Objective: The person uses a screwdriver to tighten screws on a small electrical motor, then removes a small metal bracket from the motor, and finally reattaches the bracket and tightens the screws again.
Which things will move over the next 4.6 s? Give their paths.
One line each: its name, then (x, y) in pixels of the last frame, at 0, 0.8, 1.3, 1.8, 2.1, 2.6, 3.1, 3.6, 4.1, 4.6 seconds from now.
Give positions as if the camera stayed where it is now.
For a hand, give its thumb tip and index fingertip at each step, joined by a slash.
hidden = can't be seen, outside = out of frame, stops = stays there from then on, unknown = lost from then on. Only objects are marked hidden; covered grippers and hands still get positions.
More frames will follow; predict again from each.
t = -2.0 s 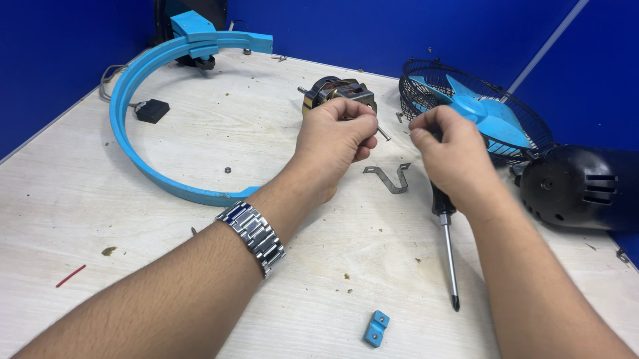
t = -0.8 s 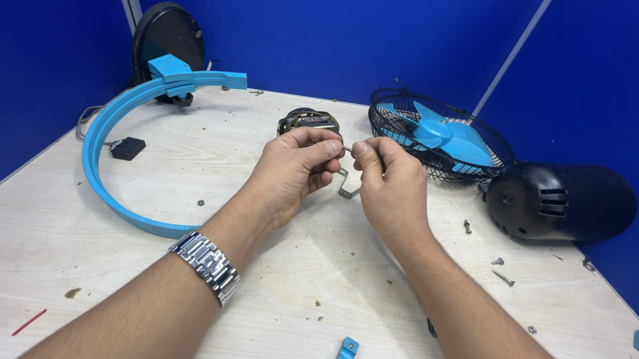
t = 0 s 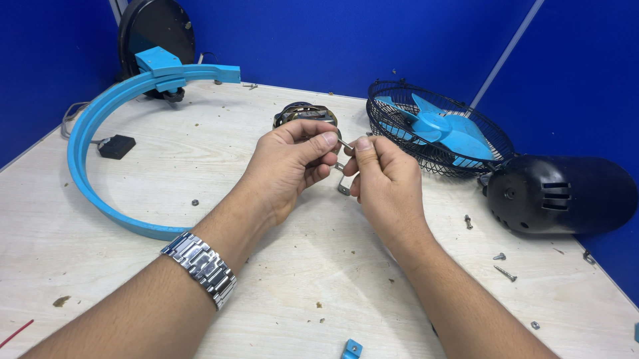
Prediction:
long silver bolt: (345, 145) (345, 148) (343, 147) (342, 147) (350, 149) (342, 147) (350, 151) (386, 182) (424, 215) (463, 249)
brass-colored electric motor: (306, 120) (306, 120) (306, 120) (306, 120) (306, 120) (306, 120) (306, 120) (306, 120) (306, 120) (308, 135)
left hand: (330, 136)/(336, 132) (332, 143)/(337, 141) (327, 138)/(333, 139) (333, 141)/(339, 141) (335, 142)/(341, 144) (332, 138)/(337, 139) (335, 143)/(342, 145) (344, 151)/(344, 145) (274, 123)/(254, 97) (284, 123)/(275, 115)
right hand: (358, 142)/(345, 157) (351, 144)/(347, 159) (355, 144)/(353, 153) (344, 148)/(352, 153) (362, 138)/(353, 164) (349, 149)/(350, 158) (362, 139)/(351, 171) (376, 139)/(376, 165) (444, 204)/(458, 211) (300, 164)/(334, 117)

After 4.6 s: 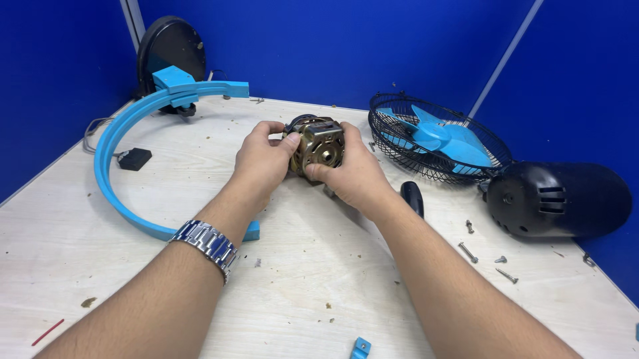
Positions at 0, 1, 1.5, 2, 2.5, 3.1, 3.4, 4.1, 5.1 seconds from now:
brass-colored electric motor: (316, 146) (327, 152) (329, 161) (320, 148) (343, 151) (334, 147) stops
black-handled screwdriver: (412, 199) (412, 199) (422, 236) (405, 176) (404, 159) (402, 152) (390, 164) (379, 183) (370, 193)
left hand: (294, 136)/(285, 128) (314, 136)/(298, 134) (329, 204)/(321, 124) (321, 167)/(300, 111) (344, 177)/(326, 128) (330, 167)/(310, 126) (327, 166)/(306, 134) (325, 168)/(307, 126) (325, 165)/(307, 127)
right hand: (309, 173)/(340, 129) (395, 171)/(404, 159) (402, 193)/(411, 162) (456, 151)/(466, 152) (464, 146)/(467, 150) (460, 146)/(475, 149) (436, 164)/(459, 166) (395, 210)/(399, 199) (385, 227)/(393, 206)

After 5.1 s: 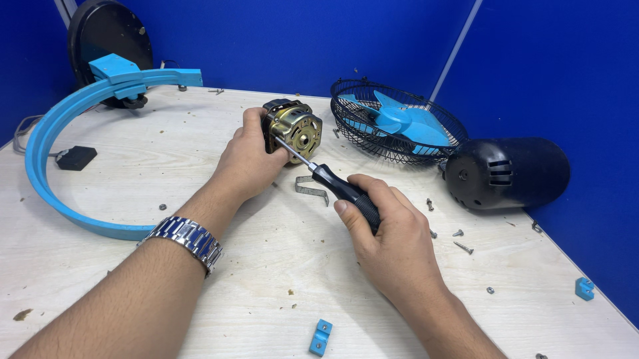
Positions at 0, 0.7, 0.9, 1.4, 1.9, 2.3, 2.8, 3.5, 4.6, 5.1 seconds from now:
black-handled screwdriver: (324, 176) (327, 163) (328, 161) (331, 167) (331, 167) (325, 161) (325, 159) (318, 158) (320, 152) (326, 152)
left hand: (282, 151)/(261, 114) (285, 149)/(265, 118) (284, 151)/(267, 117) (285, 153)/(266, 117) (285, 151)/(268, 119) (283, 153)/(269, 121) (312, 153)/(307, 148) (303, 160)/(246, 91) (289, 153)/(260, 125) (290, 155)/(259, 122)
right hand: (341, 208)/(349, 187) (342, 194)/(352, 172) (344, 197)/(351, 170) (356, 207)/(369, 166) (353, 195)/(361, 179) (343, 202)/(337, 180) (339, 200)/(349, 164) (338, 198)/(346, 174) (345, 189)/(354, 157) (355, 196)/(348, 172)

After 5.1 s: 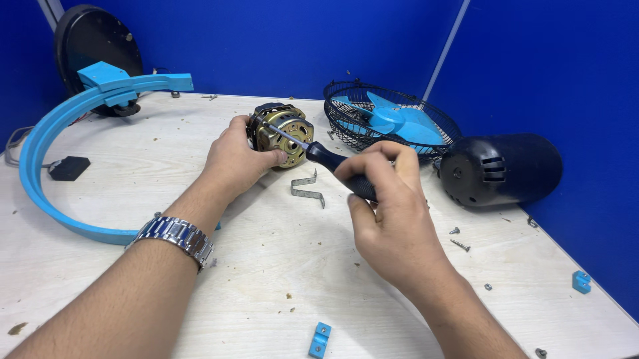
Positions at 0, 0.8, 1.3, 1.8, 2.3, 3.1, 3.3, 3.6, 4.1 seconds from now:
black-handled screwdriver: (318, 153) (308, 147) (280, 154) (290, 154) (307, 155) (314, 160) (309, 164) stops
right hand: (349, 197)/(341, 173) (344, 184)/(331, 151) (327, 200)/(310, 166) (323, 214)/(306, 154) (333, 187)/(348, 146) (339, 202)/(355, 169) (335, 196)/(345, 183) (339, 201)/(333, 170) (342, 200)/(348, 186)

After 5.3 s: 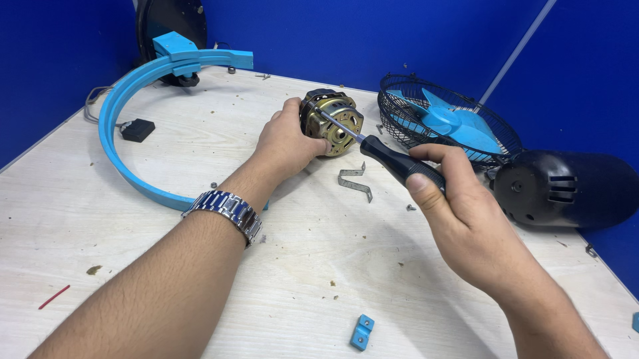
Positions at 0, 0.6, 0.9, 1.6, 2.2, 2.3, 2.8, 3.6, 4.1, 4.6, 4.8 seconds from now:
black-handled screwdriver: (372, 147) (366, 144) (373, 138) (314, 190) (304, 225) (323, 213) (344, 195) (352, 181) (390, 175) (372, 159) (367, 160)
left hand: (328, 147)/(303, 109) (326, 147)/(301, 105) (327, 148)/(301, 106) (328, 149)/(298, 103) (329, 150)/(298, 104) (331, 151)/(301, 105) (329, 151)/(301, 109) (329, 150)/(301, 110) (330, 150)/(302, 93) (332, 149)/(311, 103) (333, 149)/(312, 104)
right hand: (412, 181)/(415, 161) (415, 173)/(419, 153) (420, 190)/(417, 152) (369, 197)/(360, 179) (313, 234)/(311, 208) (335, 208)/(327, 183) (312, 258)/(304, 220) (392, 204)/(388, 192) (417, 212)/(399, 192) (413, 206)/(389, 183) (409, 207)/(384, 184)

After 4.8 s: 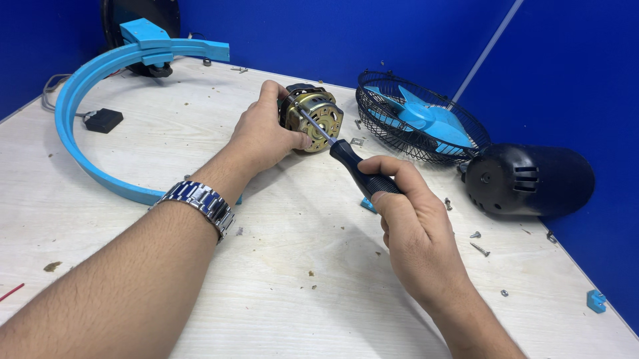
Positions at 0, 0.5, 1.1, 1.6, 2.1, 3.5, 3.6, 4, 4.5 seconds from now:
black-handled screwdriver: (341, 151) (342, 153) (342, 147) (352, 145) (349, 152) (355, 132) stops
right hand: (381, 197)/(358, 175) (377, 207)/(358, 185) (364, 196)/(375, 164) (388, 180)/(392, 158) (367, 201)/(384, 181) (396, 146)/(407, 124) (392, 155)/(399, 126) (391, 154)/(401, 131) (386, 161)/(392, 135)

